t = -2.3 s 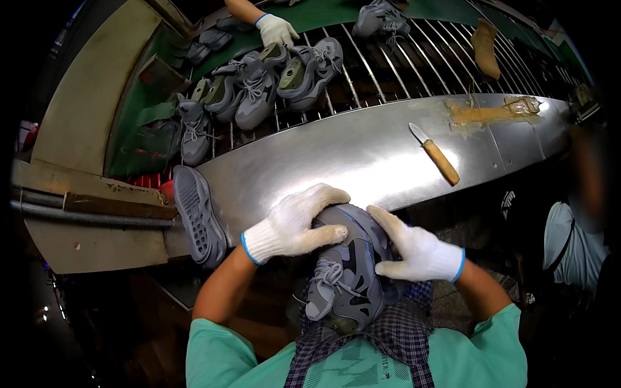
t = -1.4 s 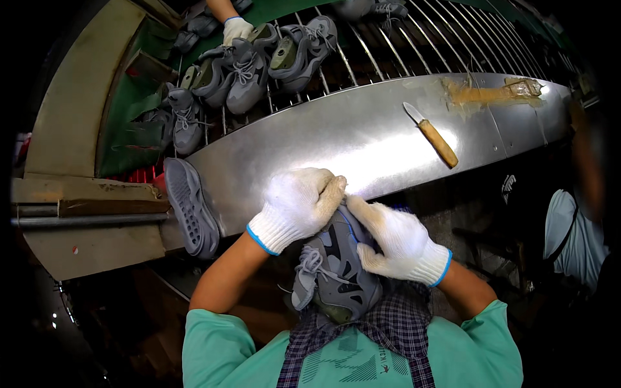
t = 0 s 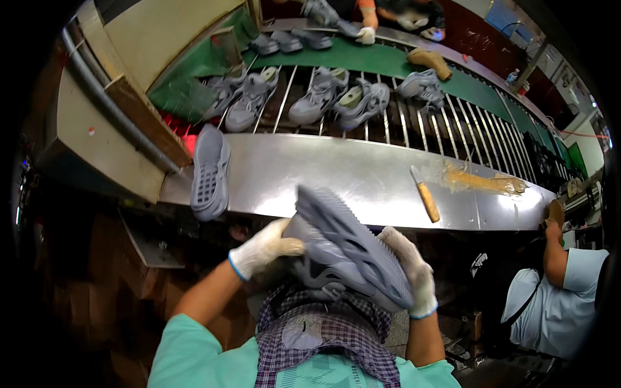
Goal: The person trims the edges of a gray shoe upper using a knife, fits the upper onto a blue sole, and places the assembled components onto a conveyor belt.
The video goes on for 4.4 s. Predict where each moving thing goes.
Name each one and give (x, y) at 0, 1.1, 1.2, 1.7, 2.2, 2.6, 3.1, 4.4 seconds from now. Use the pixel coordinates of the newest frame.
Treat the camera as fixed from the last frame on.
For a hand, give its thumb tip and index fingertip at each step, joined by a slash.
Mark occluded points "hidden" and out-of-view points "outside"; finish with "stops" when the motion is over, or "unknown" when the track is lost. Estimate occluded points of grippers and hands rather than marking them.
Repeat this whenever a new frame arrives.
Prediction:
gray sneaker with sole: (347, 250) (346, 288) (352, 282) (358, 264) (356, 266) (356, 268) (358, 277) (339, 181)
left hand: (305, 246)/(315, 232) (345, 233)/(346, 240) (364, 242)/(365, 241) (356, 308)/(356, 264) (351, 305)/(350, 265) (352, 296)/(350, 259) (337, 294)/(337, 240) (326, 227)/(294, 188)
right hand: (414, 263)/(389, 232) (373, 314)/(366, 304) (366, 307)/(359, 282) (358, 317)/(372, 268) (355, 309)/(369, 265) (360, 308)/(369, 268) (351, 312)/(358, 267) (410, 188)/(414, 177)

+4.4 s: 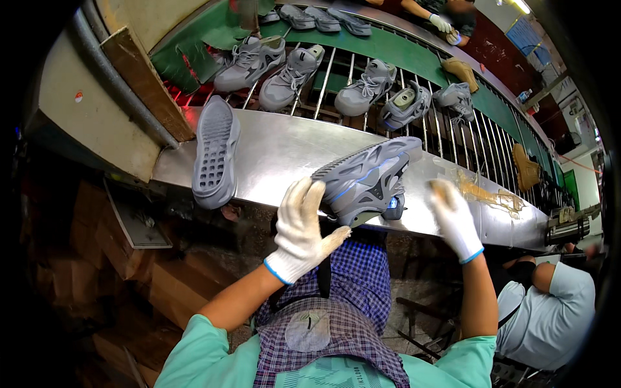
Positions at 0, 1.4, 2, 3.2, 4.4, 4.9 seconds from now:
gray sneaker with sole: (367, 181) (366, 166) (370, 163) (372, 180) (336, 174) (338, 177)
wooden-handled knife: (437, 191) (340, 196) (360, 181) (432, 194) (348, 188) (390, 182)
left hand: (344, 227)/(318, 184) (341, 204)/(326, 149) (344, 197)/(332, 146) (392, 172)/(401, 125) (334, 187)/(332, 141) (344, 186)/(338, 142)
right hand: (432, 196)/(434, 184) (347, 204)/(361, 197) (362, 197)/(376, 189) (426, 191)/(432, 186) (351, 197)/(365, 193) (391, 189)/(401, 180)

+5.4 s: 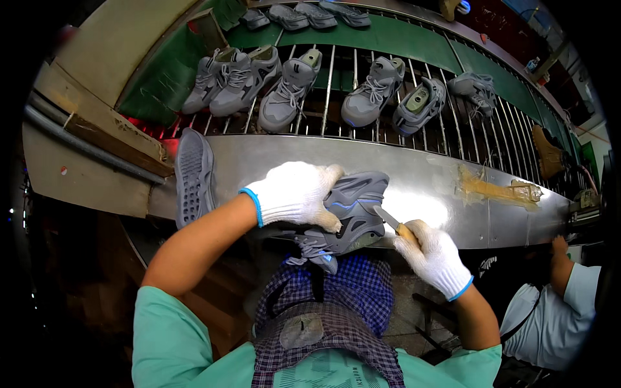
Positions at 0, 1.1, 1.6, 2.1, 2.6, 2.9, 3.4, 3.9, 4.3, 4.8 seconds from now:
gray sneaker with sole: (335, 213) (314, 207) (311, 202) (305, 204) (293, 206) (293, 198) (299, 198) (302, 190) (310, 188) (306, 185)
wooden-handled knife: (402, 230) (339, 217) (347, 213) (345, 225) (333, 199) (345, 196) (333, 197) (293, 233) (284, 202) (274, 202)
left hand: (335, 226)/(332, 175) (311, 210)/(315, 164) (313, 207)/(313, 159) (309, 207)/(307, 160) (325, 206)/(324, 142) (325, 201)/(317, 149) (322, 197)/(321, 147) (257, 214)/(267, 169) (263, 210)/(274, 175) (260, 210)/(270, 170)
right hand: (395, 239)/(405, 230) (339, 229)/(353, 221) (343, 223)/(358, 212) (343, 236)/(356, 222) (329, 203)/(324, 213) (333, 206)/(347, 206) (328, 203)/(343, 201) (291, 229)/(288, 234) (287, 214)/(298, 206) (273, 212)/(284, 204)

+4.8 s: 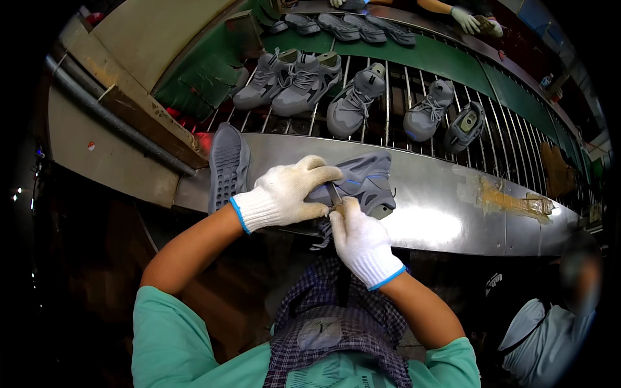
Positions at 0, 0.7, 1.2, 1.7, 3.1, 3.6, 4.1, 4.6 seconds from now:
gray sneaker with sole: (347, 190) (338, 184) (323, 192) (335, 199) (510, 129) stops
wooden-handled knife: (339, 207) (344, 214) (346, 189) (416, 189) (413, 204) stops
gray laced shoe upper: (464, 127) (464, 127) (464, 127) (464, 127) (467, 122) (481, 133) (369, 296) (381, 279)
left hand: (323, 213)/(334, 174) (313, 208)/(326, 175) (306, 176)/(305, 160) (295, 224)/(280, 180) (308, 209)/(302, 194) (308, 206)/(302, 190) (367, 287)/(364, 247) (224, 130)/(204, 119)
right hand: (334, 215)/(344, 209) (342, 212)/(341, 221) (342, 189)/(350, 199) (406, 197)/(415, 190) (459, 132)/(486, 138) (498, 155)/(486, 147) (396, 258)/(374, 254) (402, 274)/(383, 267)

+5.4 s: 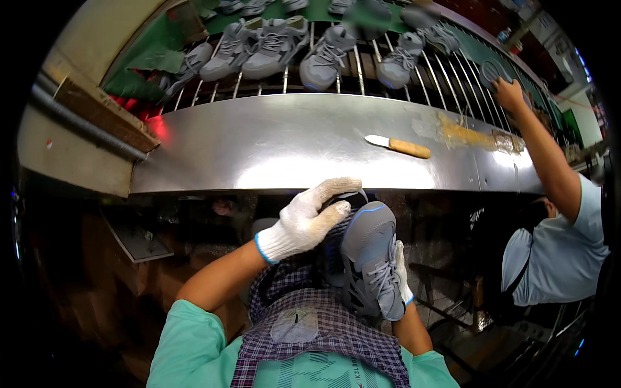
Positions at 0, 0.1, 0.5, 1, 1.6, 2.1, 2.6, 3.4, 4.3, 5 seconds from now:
gray laced shoe upper: (374, 262) (367, 264) (359, 263) (360, 263) (383, 258) (383, 258) (387, 258) (301, 238) (292, 240) (286, 254)
blue-gray shoe sole: (340, 238) (338, 238) (333, 243) (337, 245) (358, 248) (357, 246) (362, 245) (343, 219) (343, 251) (340, 263)
left hand: (342, 206)/(353, 183) (346, 205)/(361, 188) (348, 206)/(364, 192) (355, 209)/(365, 193) (351, 247)/(363, 203) (351, 252)/(363, 209) (347, 271)/(365, 245) (317, 192)/(316, 153) (299, 204)/(299, 168) (310, 169)/(299, 177)
right hand: (394, 241)/(367, 236) (391, 242)/(365, 238) (383, 245)/(356, 243) (383, 241)/(359, 238) (405, 235)/(378, 227) (405, 239)/(377, 230) (411, 242)/(382, 232) (327, 250)/(342, 221) (302, 170)/(304, 153) (322, 220)/(325, 183)

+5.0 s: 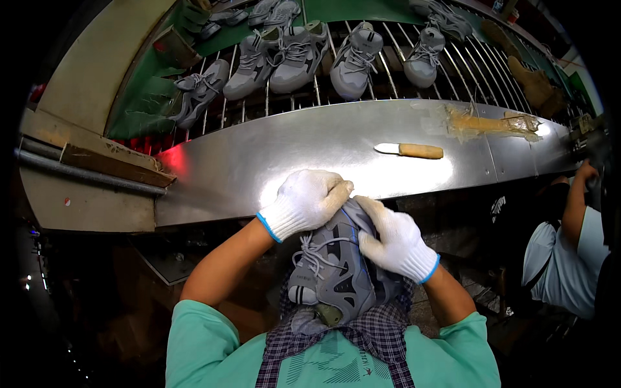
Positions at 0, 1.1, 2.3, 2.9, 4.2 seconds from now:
gray laced shoe upper: (332, 267) (319, 261) (321, 274) (318, 254) (322, 249)
blue-gray shoe sole: (380, 267) (351, 246) (364, 288) (345, 252) (334, 274)
left hand: (348, 188)/(337, 193) (319, 266)/(319, 237) (301, 199)/(327, 190) (310, 281)/(312, 234) (304, 247)/(335, 230)
right hand: (364, 235)/(363, 198) (353, 252)/(349, 206) (320, 240)/(329, 193) (369, 237)/(350, 228) (403, 166)/(418, 120)

